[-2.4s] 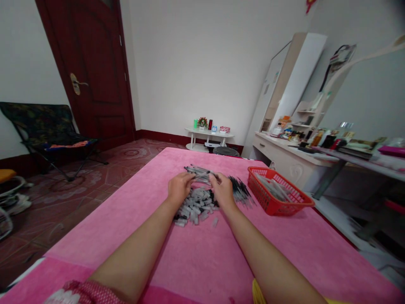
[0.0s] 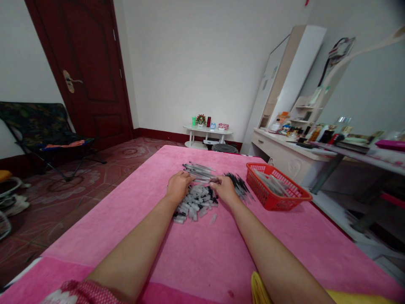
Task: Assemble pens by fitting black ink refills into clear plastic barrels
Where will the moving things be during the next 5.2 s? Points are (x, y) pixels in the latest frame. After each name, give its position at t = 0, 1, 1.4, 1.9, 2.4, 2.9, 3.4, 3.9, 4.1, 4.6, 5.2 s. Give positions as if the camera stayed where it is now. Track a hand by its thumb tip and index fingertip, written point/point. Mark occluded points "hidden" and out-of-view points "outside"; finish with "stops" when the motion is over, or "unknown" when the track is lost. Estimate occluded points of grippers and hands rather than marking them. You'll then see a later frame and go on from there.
clear plastic pen barrel: (199, 177) (198, 178) (200, 176) (199, 165) (174, 167) (204, 169) (264, 153) hidden hidden hidden hidden
left hand: (190, 181)/(195, 181) (190, 181)/(195, 182) (192, 177)/(196, 168) (192, 172)/(190, 162) (179, 164)/(180, 170) (211, 178)/(206, 186) (175, 166)/(176, 169) (167, 169)/(169, 171) (167, 169)/(169, 170) (168, 169)/(170, 171) (168, 170)/(172, 172)
right hand: (211, 183)/(210, 184) (212, 186)/(213, 188) (211, 186)/(213, 187) (207, 181)/(208, 183) (222, 179)/(222, 183) (209, 172)/(207, 173) (262, 156)/(262, 155) (270, 158)/(260, 163) (273, 160)/(261, 168) (280, 165)/(275, 166) (209, 179)/(206, 175)

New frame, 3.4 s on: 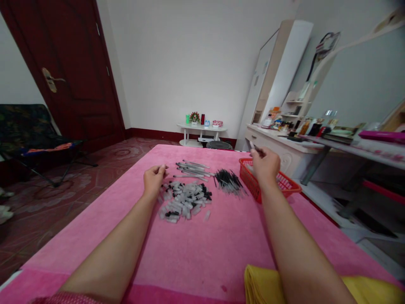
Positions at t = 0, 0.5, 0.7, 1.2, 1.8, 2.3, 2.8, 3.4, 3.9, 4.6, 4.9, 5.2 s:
clear plastic pen barrel: hidden hidden hidden hidden (187, 176) (186, 171) (176, 162) (162, 160) (188, 173) stops
left hand: (166, 165)/(168, 168) (159, 168)/(161, 170) (159, 168)/(161, 170) (160, 168)/(162, 170) (160, 169)/(164, 172) (163, 168)/(166, 170) (183, 165)/(184, 165) (168, 165)/(168, 165) (184, 177)/(186, 175) stops
right hand: (252, 151)/(253, 149) (261, 153)/(252, 158) (264, 155)/(253, 163) (270, 159)/(266, 160) (202, 177)/(200, 173) (194, 174)/(194, 179) (189, 177)/(191, 180) (185, 184)/(186, 176) (200, 173)/(199, 182) (199, 178)/(200, 180) (198, 181)/(199, 178) (198, 182)/(199, 180)

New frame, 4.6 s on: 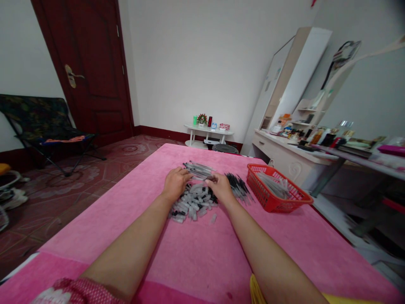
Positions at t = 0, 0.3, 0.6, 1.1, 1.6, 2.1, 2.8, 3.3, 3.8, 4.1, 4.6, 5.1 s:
clear plastic pen barrel: (197, 176) (197, 176) (197, 176) (197, 177) (197, 177) (198, 177) (198, 176) (203, 167) (171, 165) stops
left hand: (190, 179)/(193, 178) (191, 179)/(193, 178) (190, 179)/(193, 178) (191, 180)/(193, 179) (189, 179)/(192, 178) (190, 178)/(194, 176) (194, 179)/(196, 176) (191, 171)/(188, 160) (171, 162)/(172, 168) (175, 163)/(176, 169) stops
right hand: (206, 180)/(207, 182) (205, 184)/(206, 181) (206, 184)/(206, 182) (206, 181)/(206, 185) (208, 185)/(206, 183) (207, 182)/(207, 183) (204, 184)/(204, 182) (209, 174)/(209, 176) (219, 180)/(218, 184) (241, 179)/(241, 180) (226, 186)/(224, 185) (235, 186)/(238, 184)

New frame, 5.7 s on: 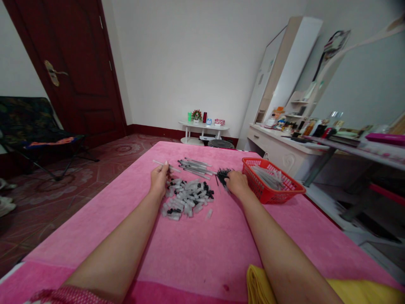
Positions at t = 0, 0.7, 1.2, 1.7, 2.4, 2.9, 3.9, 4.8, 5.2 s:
clear plastic pen barrel: (165, 165) (164, 165) (165, 165) (165, 165) (165, 165) (199, 169) hidden hidden hidden
left hand: (169, 161)/(170, 169) (169, 162)/(170, 169) (170, 162)/(171, 169) (170, 163)/(171, 169) (170, 163)/(172, 170) (199, 174)/(194, 179) (164, 170)/(165, 171) (182, 159)/(186, 157) (183, 163)/(184, 164)
right hand: (226, 179)/(228, 179) (214, 184)/(222, 174) (211, 183)/(223, 174) (217, 178)/(233, 174) (221, 182)/(227, 173) (203, 169)/(201, 162) (229, 166)/(226, 164) (194, 171)/(192, 174) (192, 176)/(192, 179)

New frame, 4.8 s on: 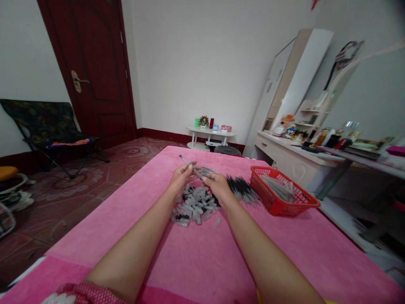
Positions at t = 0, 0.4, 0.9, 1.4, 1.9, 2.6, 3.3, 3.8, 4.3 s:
clear plastic pen barrel: (189, 164) (186, 167) (159, 166) (156, 171) (158, 171) stops
left hand: (192, 165)/(196, 163) (192, 169)/(193, 170) (161, 161)/(163, 165) (158, 170)/(162, 170) (160, 171)/(164, 171) stops
right hand: (203, 178)/(201, 181) (201, 182)/(201, 185) (204, 179)/(203, 179) (210, 181)/(209, 175) (295, 181)/(296, 181) (289, 189)/(292, 187) (264, 175)/(272, 173) (265, 190)/(274, 189) (263, 183)/(266, 178)

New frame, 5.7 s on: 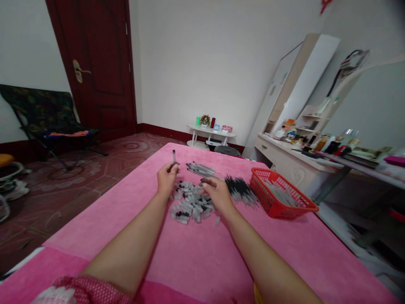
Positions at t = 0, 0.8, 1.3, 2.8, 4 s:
clear plastic pen barrel: (174, 160) (204, 180) stops
left hand: (178, 166)/(179, 165) (196, 180)/(200, 178) (197, 181)/(200, 179) (199, 183)/(200, 182) (195, 182)/(199, 181)
right hand: (203, 185)/(200, 182) (214, 182)/(214, 191) (213, 185)/(213, 189) (213, 188)/(212, 189) (218, 188)/(217, 186)

